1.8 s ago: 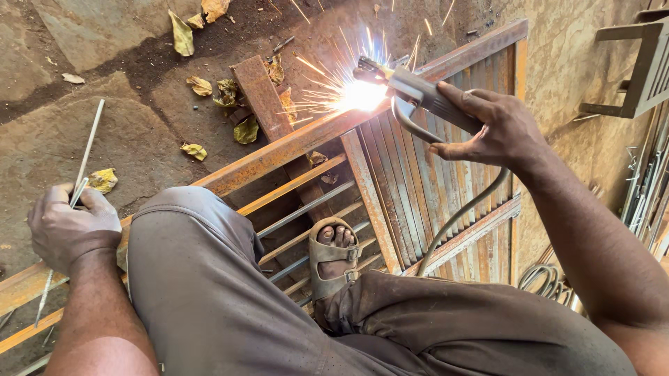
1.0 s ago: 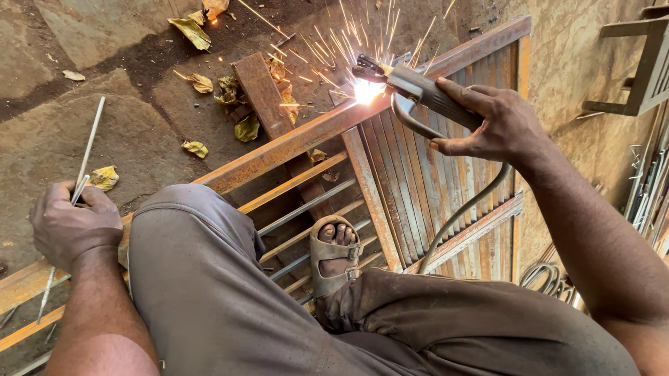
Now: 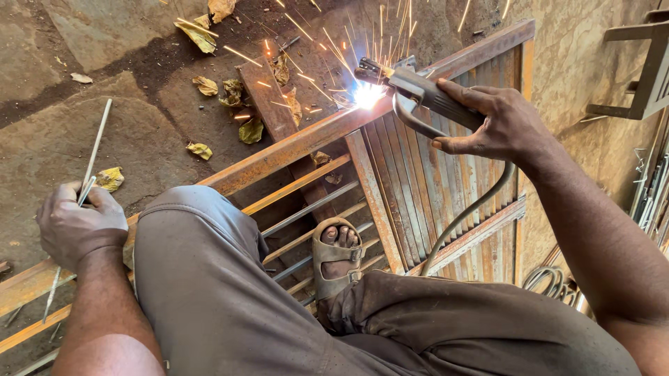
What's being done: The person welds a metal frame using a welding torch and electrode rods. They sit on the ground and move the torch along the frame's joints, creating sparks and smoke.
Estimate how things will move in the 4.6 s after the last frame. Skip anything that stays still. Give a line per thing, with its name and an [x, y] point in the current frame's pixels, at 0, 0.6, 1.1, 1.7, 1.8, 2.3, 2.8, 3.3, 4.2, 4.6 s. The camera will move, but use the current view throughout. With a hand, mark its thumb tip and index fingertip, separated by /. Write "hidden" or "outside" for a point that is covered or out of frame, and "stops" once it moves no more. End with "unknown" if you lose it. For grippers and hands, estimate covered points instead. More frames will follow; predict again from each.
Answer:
welding electrode holder with cable: [424, 92] [423, 93] [422, 95] [419, 94] [418, 96] [419, 96] [420, 102] [469, 143] [391, 176] [389, 174]
welding electrode rod: [95, 150] [96, 150] [96, 151] [95, 150] [96, 150] [96, 150] [99, 157] [131, 167] [140, 180] [136, 171]
welding electrode rod: [64, 252] [65, 251] [64, 252] [64, 251] [64, 251] [65, 252] [68, 258] [101, 275] [109, 283] [102, 283]
left hand: [89, 184]/[86, 178] [88, 184]/[88, 178] [89, 183]/[86, 177] [89, 182]/[87, 179] [88, 182]/[86, 178] [88, 183]/[87, 181] [90, 186]/[89, 181] [127, 178]/[118, 185] [135, 188]/[128, 190] [130, 185]/[122, 194]
right hand: [439, 152]/[446, 81] [437, 154]/[444, 83] [436, 156]/[443, 84] [434, 154]/[438, 84] [435, 155]/[437, 84] [436, 156]/[441, 86] [433, 156]/[440, 89] [456, 196]/[492, 145] [378, 220]/[402, 184] [378, 219]/[400, 184]

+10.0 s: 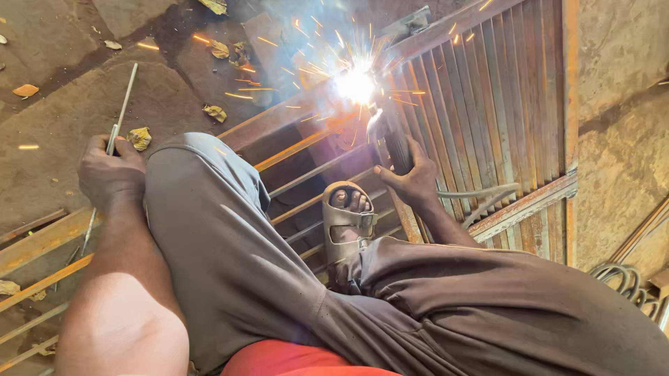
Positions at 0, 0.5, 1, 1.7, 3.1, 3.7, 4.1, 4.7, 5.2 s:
welding electrode holder with cable: [392, 127] [390, 128] [391, 127] [393, 127] [389, 122] [469, 86] [525, 84] [567, 167] [594, 205]
welding electrode rod: [123, 107] [124, 107] [123, 105] [124, 106] [126, 103] [118, 75] [117, 72] [339, 63] [483, 146]
welding electrode rod: [96, 205] [95, 205] [96, 202] [96, 205] [97, 200] [87, 164] [84, 170] [256, 120] [404, 160]
left hand: [120, 116]/[115, 124] [119, 118]/[114, 124] [121, 116]/[114, 125] [122, 115]/[115, 124] [119, 111]/[114, 119] [115, 96]/[109, 99] [116, 95]/[110, 101] [287, 115]/[292, 106] [469, 150]/[468, 141]
right hand: [375, 169]/[401, 134] [374, 168]/[403, 133] [376, 167]/[404, 130] [378, 165]/[400, 131] [376, 163]/[408, 128] [494, 110]/[455, 109] [517, 132]/[493, 97] [520, 218]/[585, 184] [560, 230]/[576, 212]

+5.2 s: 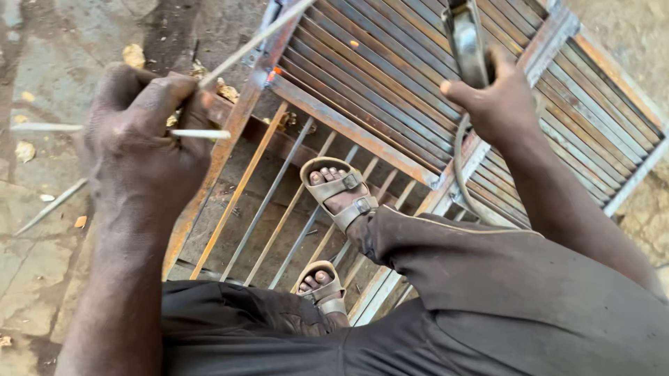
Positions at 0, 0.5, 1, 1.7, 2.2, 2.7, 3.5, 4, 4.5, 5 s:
welding electrode holder with cable: [467, 42] [426, 84] [414, 86] [526, 22] outside outside outside outside outside outside
welding electrode rod: [209, 79] [170, 110] [157, 104] hidden hidden hidden outside outside outside hidden
welding electrode rod: [120, 131] [84, 187] [117, 168] [131, 121] [128, 209] [136, 207] [135, 211] [135, 211] [129, 212] [140, 208]
left hand: [196, 90]/[188, 85] [117, 138]/[124, 127] [122, 121]/[135, 111] [177, 123]/[189, 129] [209, 182]/[187, 156] [194, 171]/[173, 148] [189, 174]/[166, 152] [191, 174]/[167, 153] [193, 174]/[172, 152] [203, 172]/[174, 152]
right hand: [444, 87]/[468, 59] [461, 138]/[394, 112] [435, 144]/[395, 128] [572, 23]/[498, 23] outside outside outside outside [441, 4]/outside outside

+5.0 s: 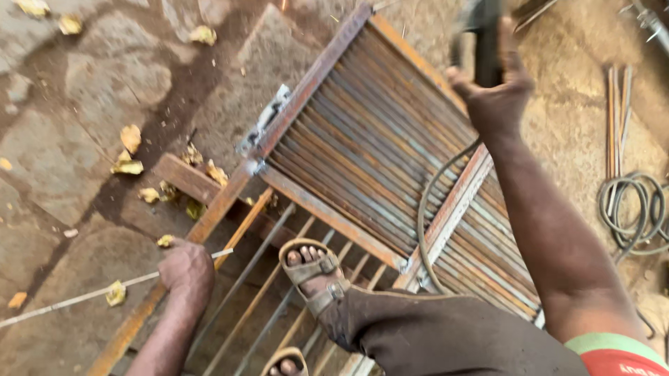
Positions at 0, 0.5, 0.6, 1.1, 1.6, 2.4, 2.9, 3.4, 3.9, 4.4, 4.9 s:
welding electrode holder with cable: [483, 40] [452, 56] [455, 57] [446, 34] [449, 23] [443, 24] [442, 25] [444, 24] [453, 14] stops
welding electrode rod: [115, 287] [114, 289] [114, 291] [112, 301] [122, 295] stops
left hand: [188, 251]/[163, 230] [184, 247]/[167, 228] [184, 247]/[169, 229] [185, 250]/[172, 244] [182, 253]/[173, 254] [183, 253]/[176, 256] [183, 253]/[177, 257] [182, 253]/[178, 260] stops
right hand: [452, 73]/[506, 17] [429, 92]/[466, 41] [430, 86]/[472, 33] [417, 85]/[463, 22] [425, 94]/[468, 30] [422, 97]/[465, 31] [423, 97]/[465, 32] [423, 96]/[465, 30] [427, 87]/[476, 23] stops

